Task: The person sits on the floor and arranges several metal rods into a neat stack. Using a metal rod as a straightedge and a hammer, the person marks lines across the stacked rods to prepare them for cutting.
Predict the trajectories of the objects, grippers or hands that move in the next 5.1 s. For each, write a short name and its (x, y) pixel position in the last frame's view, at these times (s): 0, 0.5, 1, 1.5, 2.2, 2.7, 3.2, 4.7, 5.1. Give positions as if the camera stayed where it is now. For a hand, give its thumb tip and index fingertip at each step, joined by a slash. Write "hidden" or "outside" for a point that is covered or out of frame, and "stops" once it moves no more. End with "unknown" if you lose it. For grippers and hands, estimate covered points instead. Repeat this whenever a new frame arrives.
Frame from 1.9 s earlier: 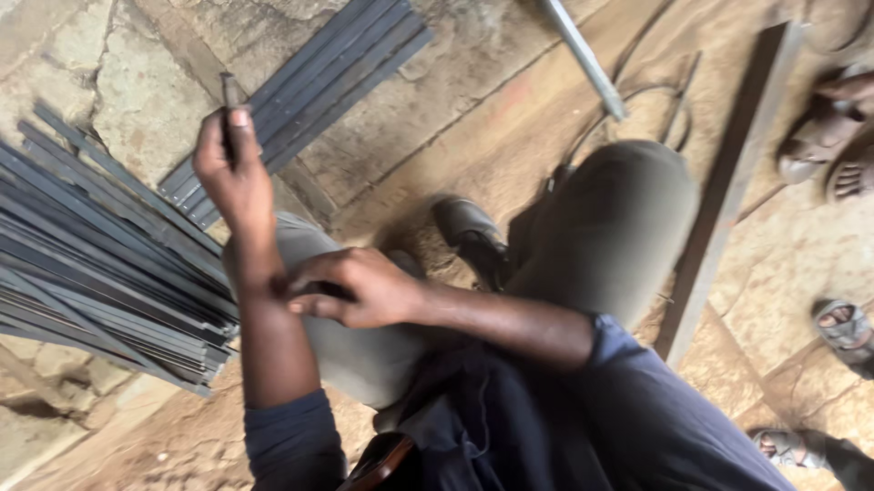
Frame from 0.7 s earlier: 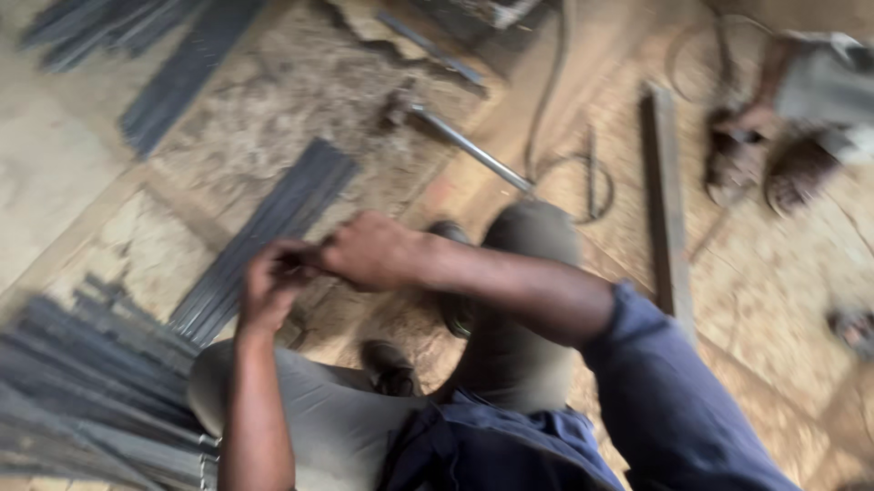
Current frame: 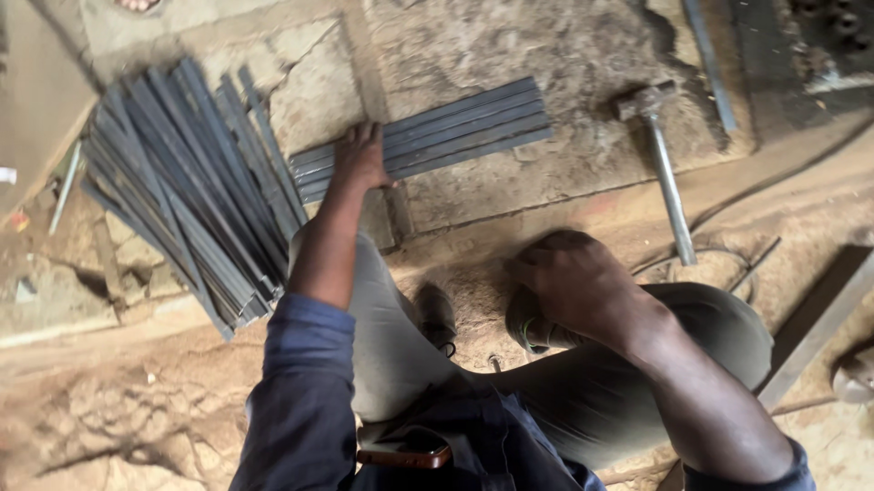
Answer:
left hand: (393, 188)/(377, 122) (338, 154)/(338, 141) (344, 144)/(338, 134) (392, 141)/(381, 130) (405, 138)/(399, 135) (331, 136)/(337, 131) (344, 146)/(348, 141) (363, 196)/(354, 151) (356, 185)/(356, 147)
right hand: (531, 292)/(503, 264) (521, 314)/(496, 263) (528, 294)/(506, 262) (537, 277)/(514, 261) (537, 268)/(517, 262) (546, 279)/(515, 263) (540, 280)/(510, 265) (541, 268)/(515, 256) (542, 268)/(516, 258)

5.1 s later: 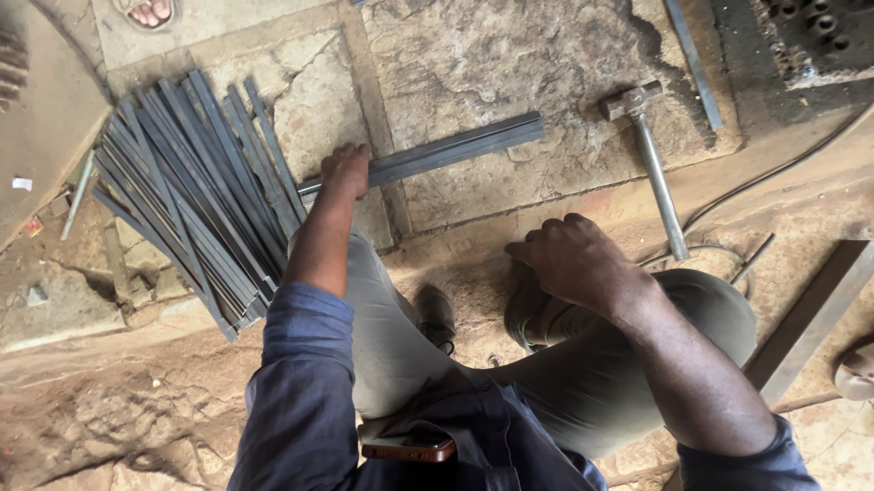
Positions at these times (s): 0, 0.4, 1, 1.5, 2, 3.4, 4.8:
bundle of flat blue-grey steel bars: (423, 158) (426, 162) (425, 154) (421, 155) (482, 11) outside outside
left hand: (362, 188)/(362, 152) (368, 196)/(372, 170) (368, 183)/(372, 156) (393, 185)/(375, 165) (444, 53)/(417, 26) (413, 59)/(390, 40) (433, 191)/(421, 171)
right hand: (540, 255)/(514, 248) (533, 257)/(524, 258) (522, 259)/(512, 252) (521, 279)/(515, 269) (533, 319)/(514, 293) (563, 266)/(551, 256) (753, 125)/(763, 111)

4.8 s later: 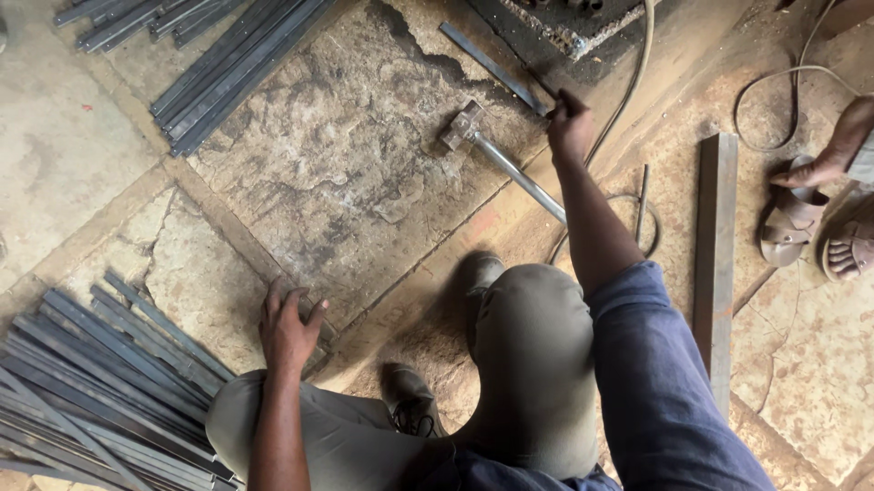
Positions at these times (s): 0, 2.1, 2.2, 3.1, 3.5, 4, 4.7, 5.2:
bundle of flat blue-grey steel bars: (167, 331) (167, 331) (167, 331) (183, 430) (183, 433) (192, 430) (182, 429) (164, 422)
left hand: (324, 303)/(304, 289) (281, 443)/(274, 430) (279, 442)/(270, 430) (279, 430)/(282, 428) (289, 439)/(292, 431) (301, 423)/(300, 421) (292, 422)/(305, 415) (261, 424)/(304, 392)
right hand: (558, 101)/(559, 86) (458, 166)/(438, 152) (459, 167)/(439, 153) (471, 169)/(464, 144) (469, 177)/(465, 154) (475, 179)/(469, 158) (482, 173)/(476, 155) (495, 170)/(488, 156)

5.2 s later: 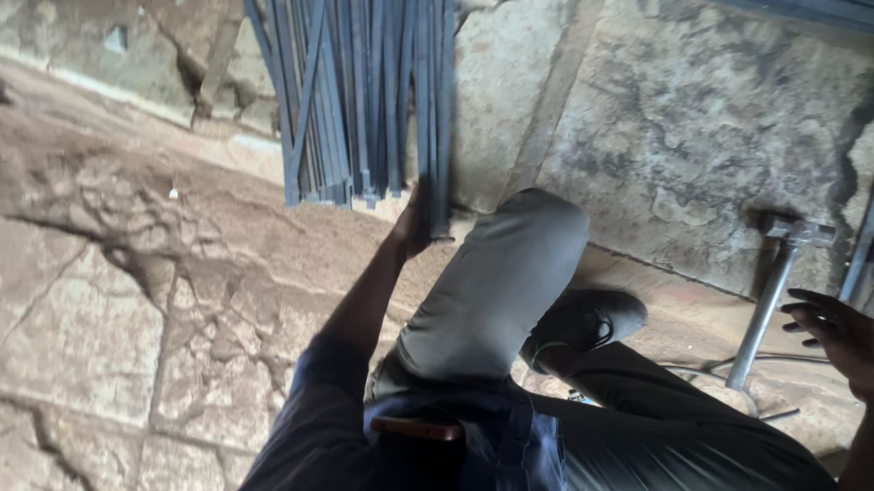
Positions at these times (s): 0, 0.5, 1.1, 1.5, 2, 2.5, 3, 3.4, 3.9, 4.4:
bundle of flat blue-grey steel bars: (434, 106) (450, 105) (537, 151) (592, 191) (653, 209) (683, 187) (668, 178) (685, 189) (684, 191) (696, 192)
steel-handled hammer: (773, 289) (773, 289) (773, 289) (773, 289) (773, 289) (773, 289) (779, 285) (740, 308) (675, 303) (671, 312)
left hand: (414, 182)/(453, 205) (459, 183)/(466, 190) (586, 230)/(591, 236) (642, 300)/(635, 300) (579, 191)/(615, 146) (609, 179)/(613, 157) (624, 177)/(634, 148) (645, 174)/(660, 153) (627, 178)/(655, 141) (610, 163)/(638, 140)
right hand: (793, 304)/(792, 287) (718, 234)/(726, 191) (554, 177)/(556, 153) (618, 233)/(625, 207) (695, 244)/(695, 217) (743, 209)/(746, 190) (770, 281)/(799, 274) (730, 299)/(747, 284) (659, 285)/(675, 277) (649, 277)/(655, 277)

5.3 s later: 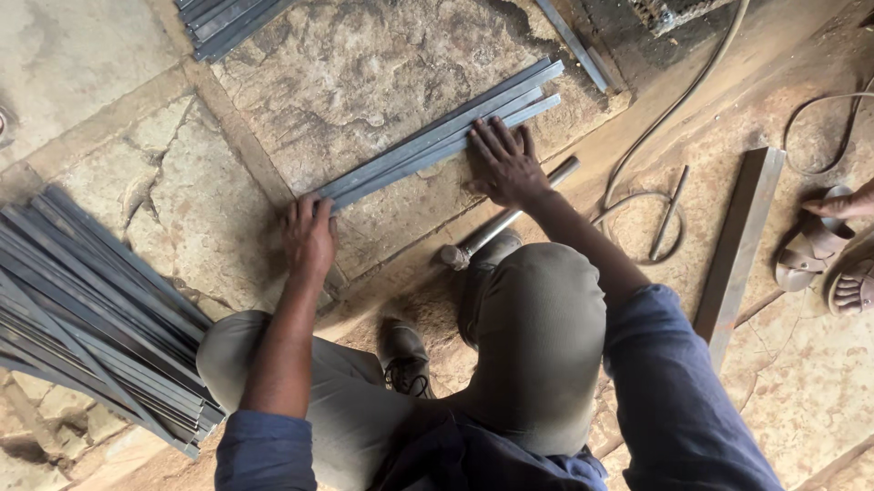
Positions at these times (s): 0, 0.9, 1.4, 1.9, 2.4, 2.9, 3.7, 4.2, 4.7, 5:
left hand: (332, 221)/(329, 202) (332, 237)/(308, 223) (347, 245)/(322, 228) (346, 244)/(321, 230) (344, 239)/(313, 233) (341, 242)/(310, 236) (336, 239)/(307, 232) (346, 238)/(310, 228) (356, 237)/(290, 229) (358, 235)/(292, 229)
right hand: (466, 190)/(474, 131) (473, 177)/(475, 127) (470, 177)/(472, 127) (473, 154)/(474, 122) (472, 132)/(469, 118) (462, 101)/(454, 106) (451, 123)/(444, 108) (449, 132)/(441, 131) (444, 181)/(435, 136) (434, 174)/(432, 122)

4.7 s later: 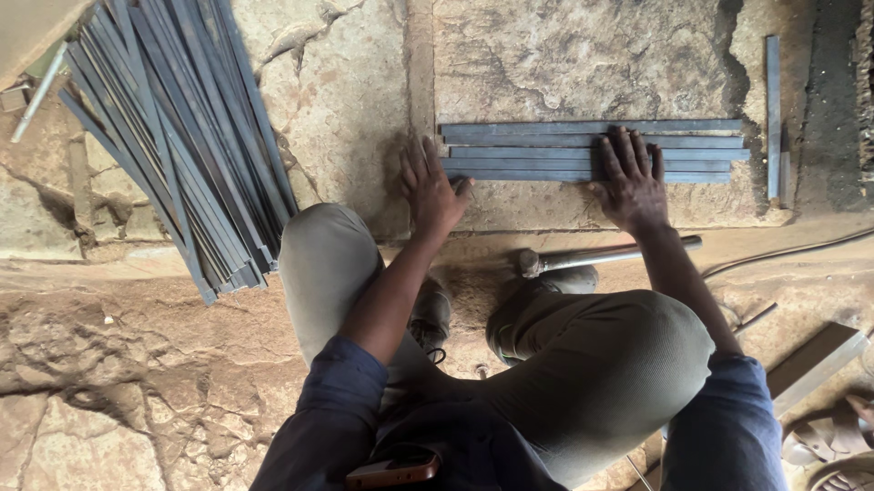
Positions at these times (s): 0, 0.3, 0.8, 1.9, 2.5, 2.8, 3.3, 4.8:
short flat steel straightedge: (773, 117) (773, 117) (773, 117) (773, 117) (769, 115) (771, 116) (758, 119) (732, 119)
left hand: (473, 182)/(423, 138) (477, 182)/(426, 140) (514, 190)/(491, 121) (536, 180)/(529, 121) (538, 177)/(530, 117) (536, 179)/(529, 118) (535, 178)/(527, 119) (425, 183)/(417, 123)
right hand: (587, 182)/(606, 137) (583, 171)/(613, 121) (583, 167)/(619, 117) (765, 188)/(788, 166) (773, 167)/(772, 155) (762, 171)/(764, 156) (748, 168)/(746, 159) (730, 184)/(732, 164)

